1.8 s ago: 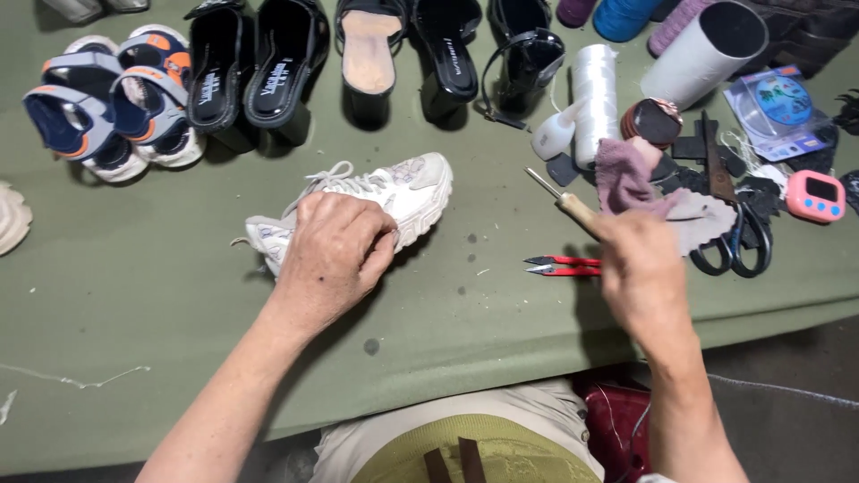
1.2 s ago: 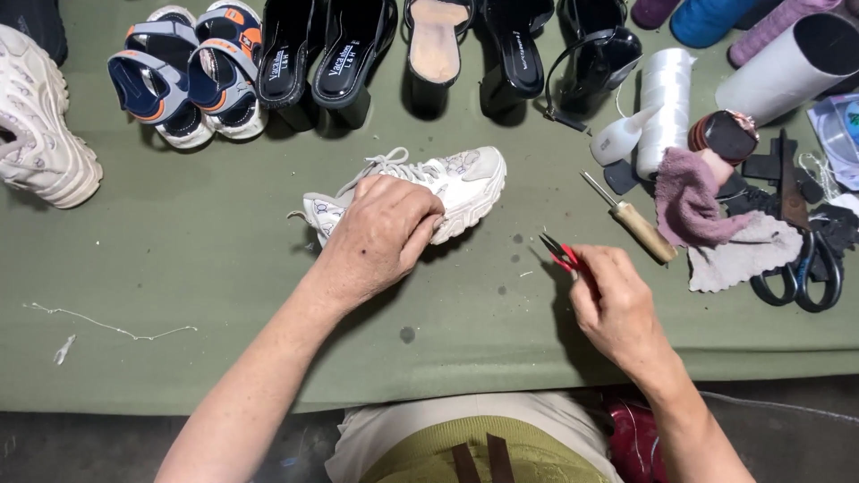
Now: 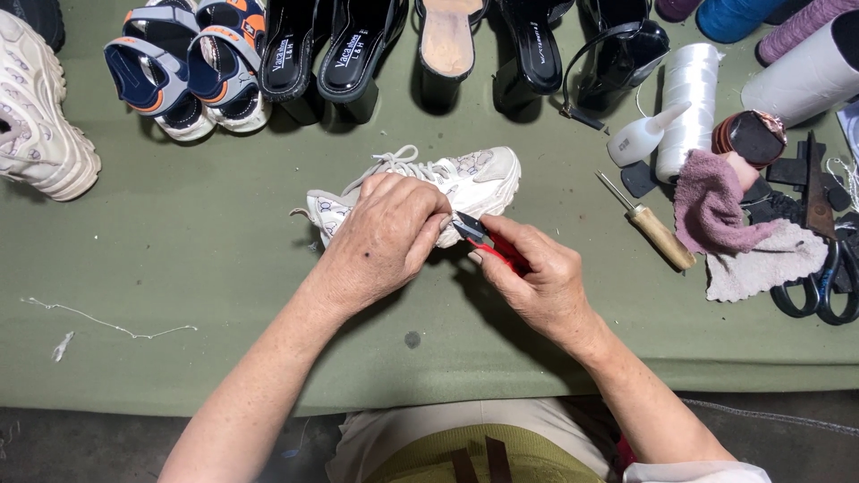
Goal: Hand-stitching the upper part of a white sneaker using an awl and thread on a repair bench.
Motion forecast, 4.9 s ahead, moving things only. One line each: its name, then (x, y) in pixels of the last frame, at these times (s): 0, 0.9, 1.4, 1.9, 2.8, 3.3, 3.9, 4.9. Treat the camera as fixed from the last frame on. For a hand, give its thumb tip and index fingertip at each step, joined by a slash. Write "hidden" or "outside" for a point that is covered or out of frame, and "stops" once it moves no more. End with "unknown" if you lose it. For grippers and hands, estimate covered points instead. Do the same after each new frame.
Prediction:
red thread snips: (489, 243) (493, 242) (493, 239) (489, 240) (507, 210) (505, 220) (479, 238) (474, 240)
left hand: (441, 219)/(441, 218) (449, 216)/(453, 208) (451, 213)/(447, 216) (449, 215)/(445, 216) (438, 232)/(448, 195) (444, 211)/(445, 207) stops
right hand: (479, 253)/(484, 220) (478, 251)/(481, 219) (476, 247)/(483, 216) (473, 248)/(478, 217) (486, 220)/(505, 183) (490, 232)/(508, 195) (468, 248)/(476, 217) (465, 243)/(469, 215)

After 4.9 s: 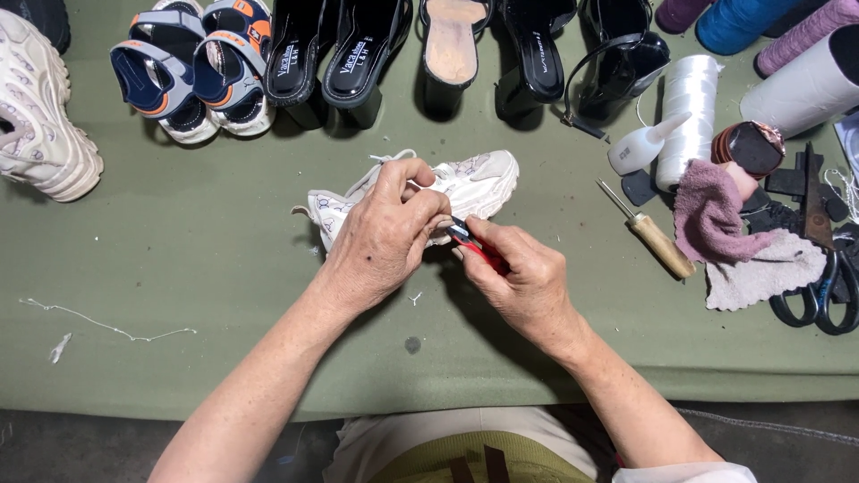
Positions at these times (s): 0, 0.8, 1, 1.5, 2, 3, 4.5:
white sneaker: (416, 201) (420, 209) (423, 230) (421, 240) (415, 246) (384, 212) (407, 230)
red thread snips: (476, 246) (535, 180) (535, 191) (559, 215) (584, 218) stops
wooden-handled awl: (654, 237) (654, 237) (654, 237) (654, 237) (654, 237) (630, 212) (647, 255)
white thread spool: (687, 121) (687, 121) (687, 121) (687, 121) (687, 121) (687, 121) (820, 79)
left hand: (447, 216)/(441, 215) (463, 280)/(425, 281) (396, 253)/(342, 215) (406, 284)/(333, 226) (378, 288)/(346, 245) (348, 238)/(318, 200) (409, 275)/(379, 218)
right hand: (466, 248)/(470, 221) (499, 175)/(521, 164) (508, 187)/(520, 179) (551, 228)/(565, 205) (531, 248)/(554, 203) (624, 233)/(630, 209) (809, 99)/(855, 64)

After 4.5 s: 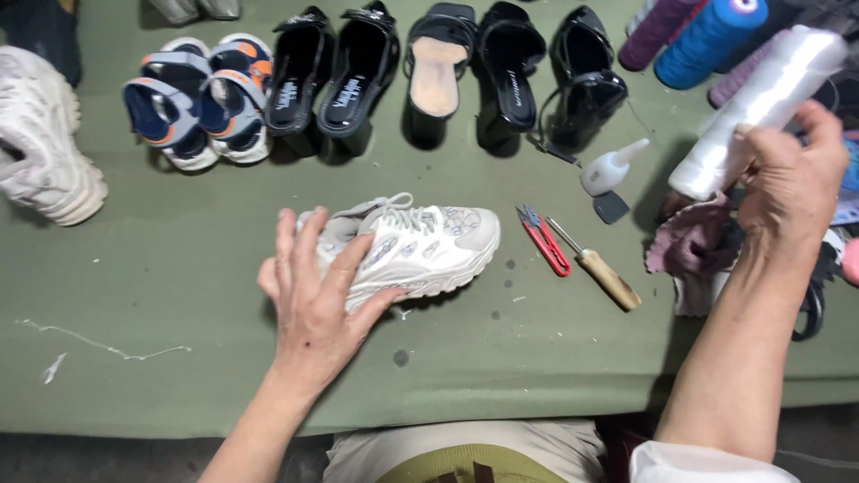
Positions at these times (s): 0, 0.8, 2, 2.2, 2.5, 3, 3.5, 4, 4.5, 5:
white sneaker: (396, 251) (405, 281) (405, 281) (405, 281) (405, 281) (410, 276) (405, 260) (401, 247) (402, 252) (407, 254)
red thread snips: (545, 241) (545, 241) (545, 241) (545, 241) (545, 241) (545, 241) (557, 213) (567, 238) stops
wooden-handled awl: (600, 271) (600, 271) (600, 271) (600, 271) (600, 271) (600, 271) (600, 271) (600, 271) (604, 257) (505, 332)
white thread spool: (754, 114) (561, 288) (543, 260) (540, 244) stops
left hand: (398, 290)/(369, 237) (543, 350)/(489, 236) (441, 363)/(442, 367) (435, 367)/(431, 365) (420, 373)/(408, 376) (423, 308)/(431, 263) (419, 269)/(425, 228) (422, 251)/(424, 210) (423, 257)/(423, 213) (436, 264)/(418, 218)
right hand: (748, 131)/(784, 102) (600, 289)/(533, 267) (527, 250)/(517, 220) (520, 237)/(515, 201) (506, 240)/(522, 215) (570, 250)/(576, 234) (549, 221)/(561, 196) (562, 207)/(564, 190) (592, 263)/(615, 248) (497, 353)/(498, 322)

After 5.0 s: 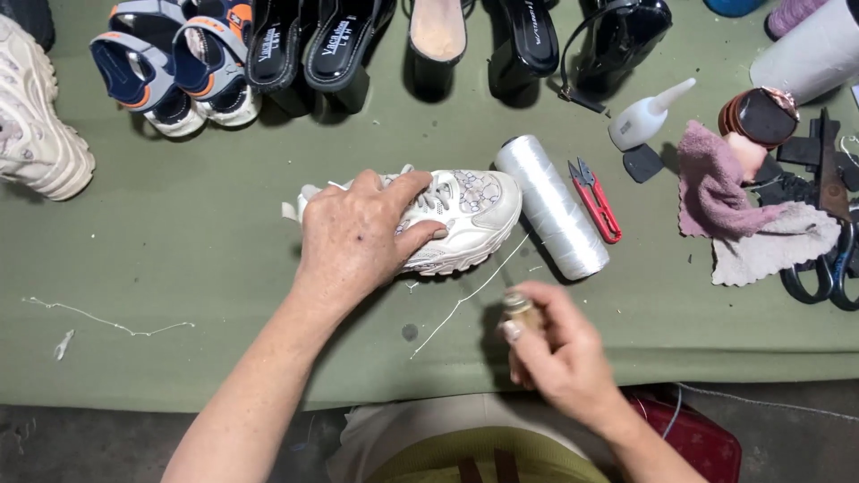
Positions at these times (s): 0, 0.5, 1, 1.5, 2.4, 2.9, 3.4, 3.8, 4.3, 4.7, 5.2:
white sneaker: (413, 221) (412, 217) (414, 216) (412, 216) (413, 213) (414, 210) (410, 205) (411, 201) (413, 202) (415, 207) (407, 196)
wooden-handled awl: (521, 311) (485, 312) (480, 312) (479, 309) (472, 287) (470, 281) (473, 287) (477, 283) (482, 291) (488, 299) (488, 307)
left hand: (443, 233)/(422, 182) (443, 218)/(416, 179) (444, 219)/(415, 177) (442, 222)/(417, 179) (437, 218)/(414, 182) (438, 218)/(413, 182) (437, 238)/(414, 182) (426, 228)/(428, 193) (421, 225)/(431, 201) (425, 231)/(435, 204) (413, 206)/(423, 188)
right hand: (512, 329)/(513, 296) (486, 325)/(475, 292) (484, 326)/(474, 296) (477, 325)/(476, 290) (463, 304)/(472, 277) (466, 298)/(474, 273) (477, 289)/(456, 280) (468, 295)/(472, 269) (481, 300)/(470, 289) (484, 318)/(490, 285) (486, 323)/(482, 298)

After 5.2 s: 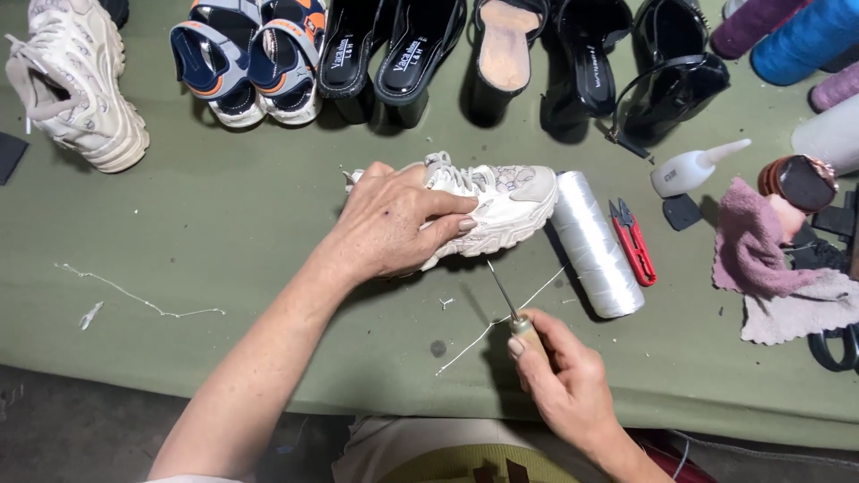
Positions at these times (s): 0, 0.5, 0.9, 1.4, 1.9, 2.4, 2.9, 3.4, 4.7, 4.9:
wooden-handled awl: (523, 330) (507, 304) (503, 298) (501, 286) (499, 279) (491, 275) (492, 275) (496, 272) (493, 270) (489, 266)
right hand: (518, 345)/(515, 320) (510, 324)/(505, 301) (508, 319)/(500, 300) (496, 309)/(508, 282) (495, 307)/(495, 283) (492, 301)/(491, 278) (487, 300)/(499, 275) (488, 297)/(503, 276) (491, 292)/(509, 274) (500, 287)/(486, 284)

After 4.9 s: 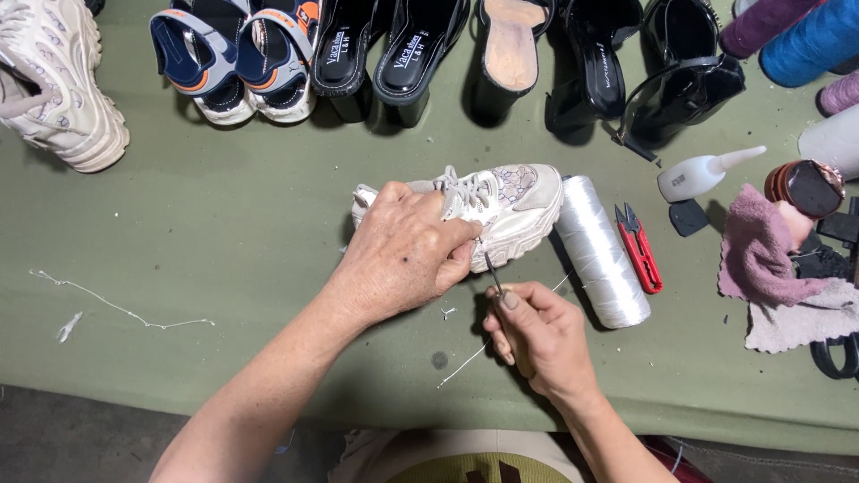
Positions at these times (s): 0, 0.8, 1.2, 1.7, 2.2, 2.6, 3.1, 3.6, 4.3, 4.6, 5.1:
white sneaker: (460, 220) (460, 221) (461, 222) (466, 228) (473, 238) (473, 238) (473, 238) (473, 238) (456, 228) stops
wooden-handled awl: (506, 301) (513, 327) (506, 315) (516, 331) stops
white thread spool: (603, 251) (603, 251) (603, 251) (597, 243) (664, 264) (671, 258) (722, 325) (620, 293) (550, 246) (555, 243) (559, 243)
left hand: (458, 237)/(472, 231) (463, 243)/(478, 227) (466, 244)/(477, 227) (465, 248)/(480, 200) (516, 296)/(550, 222) (525, 311)/(534, 298) (619, 279)/(683, 259) (498, 278)/(507, 278) (470, 254)/(468, 266) (481, 256)/(478, 259) (491, 241)/(493, 241)
right hand: (505, 301)/(490, 297) (514, 300)/(482, 305) (506, 316)/(514, 294) (570, 280)/(610, 214) (684, 315)/(638, 225) (670, 313)/(646, 224) (798, 324)/(617, 238) (648, 325)/(587, 287) (535, 262)/(549, 197) (539, 257)/(551, 195) (547, 256)/(558, 194)

